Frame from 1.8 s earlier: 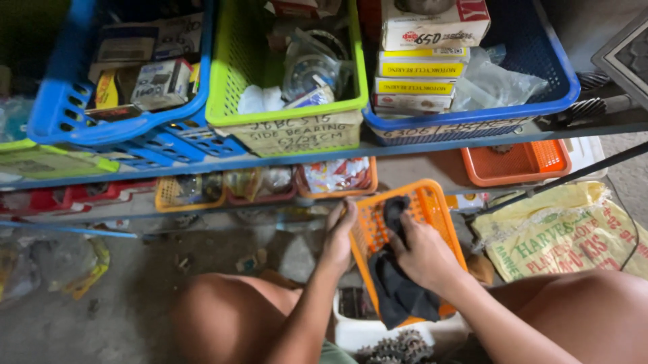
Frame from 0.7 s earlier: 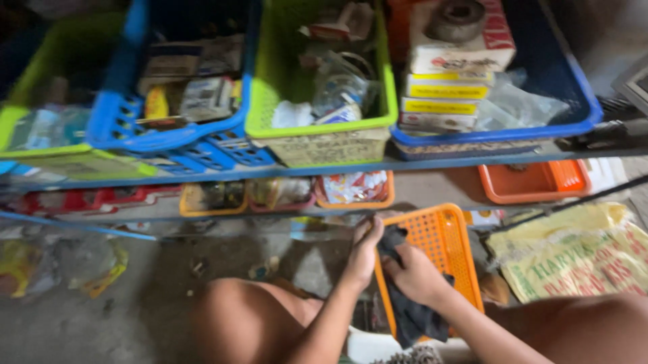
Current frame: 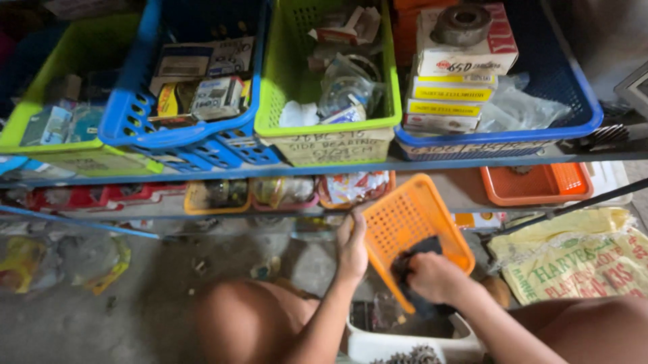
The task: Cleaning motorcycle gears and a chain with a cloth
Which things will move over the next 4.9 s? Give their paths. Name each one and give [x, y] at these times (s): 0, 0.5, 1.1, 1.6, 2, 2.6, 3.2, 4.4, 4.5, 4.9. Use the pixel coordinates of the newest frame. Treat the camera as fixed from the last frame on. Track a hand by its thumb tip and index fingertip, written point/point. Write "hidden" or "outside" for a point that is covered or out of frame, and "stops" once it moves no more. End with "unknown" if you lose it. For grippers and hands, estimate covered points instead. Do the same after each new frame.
orange perforated plastic basket: [415, 241] [436, 242] [433, 255] [446, 258] [438, 254] [454, 266] [440, 273] [436, 268] [436, 265] [440, 264]
black cloth: [417, 269] [436, 265] [462, 242] [467, 248] [452, 243] [485, 261] [475, 265] [471, 261] [462, 257] [465, 258]
left hand: [360, 216]/[375, 207] [380, 226]/[383, 211] [382, 220]/[377, 227] [388, 219]/[380, 218] [384, 223]/[381, 223] [379, 222]/[390, 220] [364, 224]/[378, 226] [374, 220]/[381, 216] [374, 224]/[380, 216] [370, 223]/[379, 219]
right hand: [415, 278]/[418, 282] [422, 247]/[429, 243] [411, 269]/[418, 263] [400, 269]/[403, 265] [453, 236]/[454, 222] [408, 277]/[398, 271] [404, 281]/[397, 283] [397, 276]/[379, 263] [406, 248]/[402, 236] [390, 273]/[385, 264]

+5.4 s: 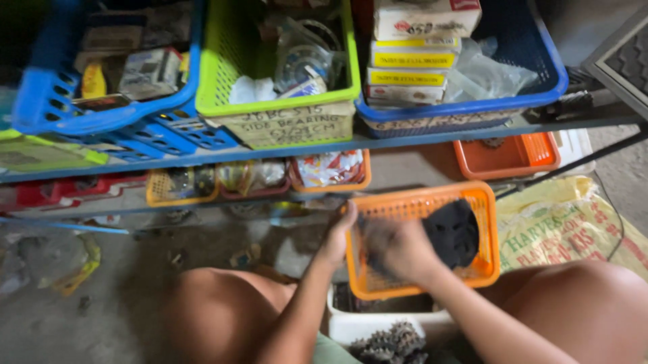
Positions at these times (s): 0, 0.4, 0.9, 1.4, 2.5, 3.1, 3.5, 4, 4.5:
orange perforated plastic basket: [421, 241] [400, 224] [394, 212] [397, 218] [407, 217] [425, 220] [425, 226] [412, 225] [418, 225]
black cloth: [446, 236] [388, 224] [372, 231] [401, 209] [409, 207] [388, 222] [383, 233] [389, 231] [427, 209]
left hand: [354, 202]/[367, 198] [354, 197]/[351, 199] [344, 206]/[349, 199] [342, 205]/[352, 202] [352, 206]/[359, 195] [370, 214]/[374, 219] [363, 212]/[369, 208] [347, 212]/[359, 227] [349, 214]/[358, 230]
right hand: [367, 236]/[371, 246] [378, 256]/[391, 203] [385, 253]/[374, 229] [412, 211]/[405, 195] [402, 213]/[428, 181] [388, 245]/[382, 237] [380, 264]/[380, 255] [408, 249]/[413, 243] [435, 207]/[436, 191]

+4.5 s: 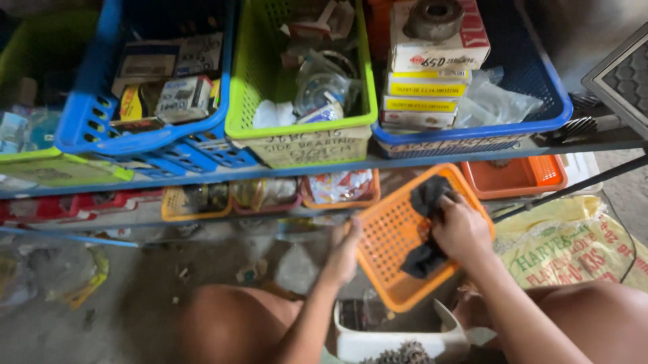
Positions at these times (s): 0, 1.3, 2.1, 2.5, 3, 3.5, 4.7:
orange perforated plastic basket: [420, 236] [437, 248] [405, 251] [399, 233] [407, 280] [408, 272] [428, 271]
black cloth: [428, 220] [380, 225] [418, 201] [485, 194] [432, 221] [375, 218] [397, 214]
left hand: [354, 224]/[361, 240] [357, 228]/[362, 219] [364, 233]/[377, 222] [338, 230]/[350, 219] [405, 252]/[390, 205] [382, 248]/[372, 220] [403, 258]/[368, 218]
right hand: [436, 218]/[438, 203] [375, 257]/[370, 237] [429, 232]/[416, 215] [483, 193]/[511, 178] [432, 225]/[438, 212] [391, 257]/[374, 237] [410, 237]/[409, 223]

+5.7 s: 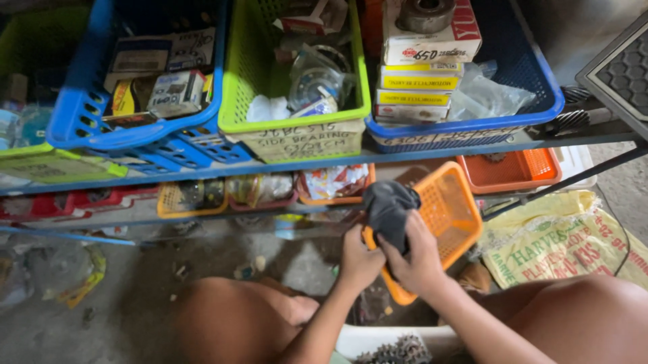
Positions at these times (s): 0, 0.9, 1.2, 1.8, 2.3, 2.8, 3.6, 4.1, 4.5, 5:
orange perforated plastic basket: [427, 231] [434, 234] [401, 264] [383, 263] [393, 282] [401, 277] [403, 280] [396, 286] [378, 257] [359, 241]
black cloth: [390, 211] [433, 232] [383, 270] [404, 230] [403, 232] [400, 228] [400, 229] [382, 236] [413, 225] [415, 237]
left hand: [386, 239]/[386, 229] [391, 256]/[391, 232] [379, 236]/[355, 206] [371, 238]/[367, 197] [393, 254]/[397, 211] [385, 247]/[382, 207] [393, 248]/[383, 206] [389, 254]/[383, 220] [347, 216]/[338, 205] [312, 201]/[303, 191]
right hand: [375, 234]/[388, 223] [427, 208]/[435, 206] [374, 273]/[367, 253] [419, 215]/[430, 219] [404, 216]/[413, 221] [412, 224]/[423, 235] [404, 226]/[403, 225] [392, 258]/[381, 256] [440, 217]/[442, 201] [446, 190]/[424, 204]

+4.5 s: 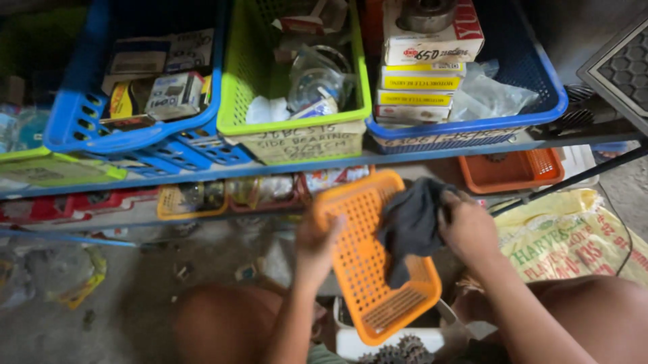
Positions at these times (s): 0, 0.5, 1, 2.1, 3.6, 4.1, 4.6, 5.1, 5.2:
orange perforated plastic basket: [377, 256] [358, 240] [351, 238] [368, 242] [424, 223] [419, 199] [413, 184] stops
black cloth: [412, 224] [410, 238] [410, 235] hidden [373, 272] stops
left hand: [345, 216]/[336, 205] [310, 201]/[301, 190] [303, 202]/[295, 193] [303, 200]/[312, 196] [397, 254]/[386, 247] [380, 213]/[373, 213] [385, 242]/[386, 231] [390, 232]/[381, 208] [390, 228]/[381, 203]
right hand: [439, 215]/[440, 199] [444, 188]/[423, 202] [424, 217]/[429, 209] [389, 247]/[391, 222] [445, 206]/[453, 213] [457, 216]/[462, 209] [450, 213]/[451, 206] [451, 201]/[458, 200] [449, 199]/[455, 198]

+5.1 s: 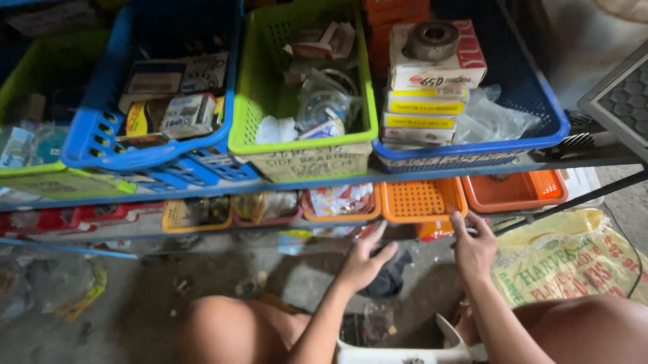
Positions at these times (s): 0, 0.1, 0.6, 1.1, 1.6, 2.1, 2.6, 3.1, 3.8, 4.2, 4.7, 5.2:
orange perforated plastic basket: [422, 197] [421, 196] [384, 188] stops
black cloth: [387, 276] [387, 276] [387, 276] [387, 267] [372, 242] [353, 233] [355, 230] [375, 231] [379, 230] [373, 228] [398, 243] [412, 230]
left hand: [397, 244]/[387, 219] [397, 240]/[387, 215] [387, 239]/[387, 239] [369, 250]/[364, 244] [409, 301]/[400, 297] [407, 307]/[394, 291] [396, 289]/[381, 283] [381, 238]/[374, 245] [350, 229]/[351, 234] [390, 246]/[387, 247] [380, 248]/[377, 249] [380, 246]/[378, 245]
right hand: [458, 214]/[464, 213] [456, 212]/[461, 212] [430, 224]/[429, 225] [405, 285]/[400, 273] [398, 266]/[386, 233] [391, 266]/[393, 238] [391, 254]/[391, 230] [400, 243]/[408, 218] [394, 245]/[412, 227] [394, 248]/[414, 229] [446, 217]/[441, 218] [481, 213]/[454, 218]

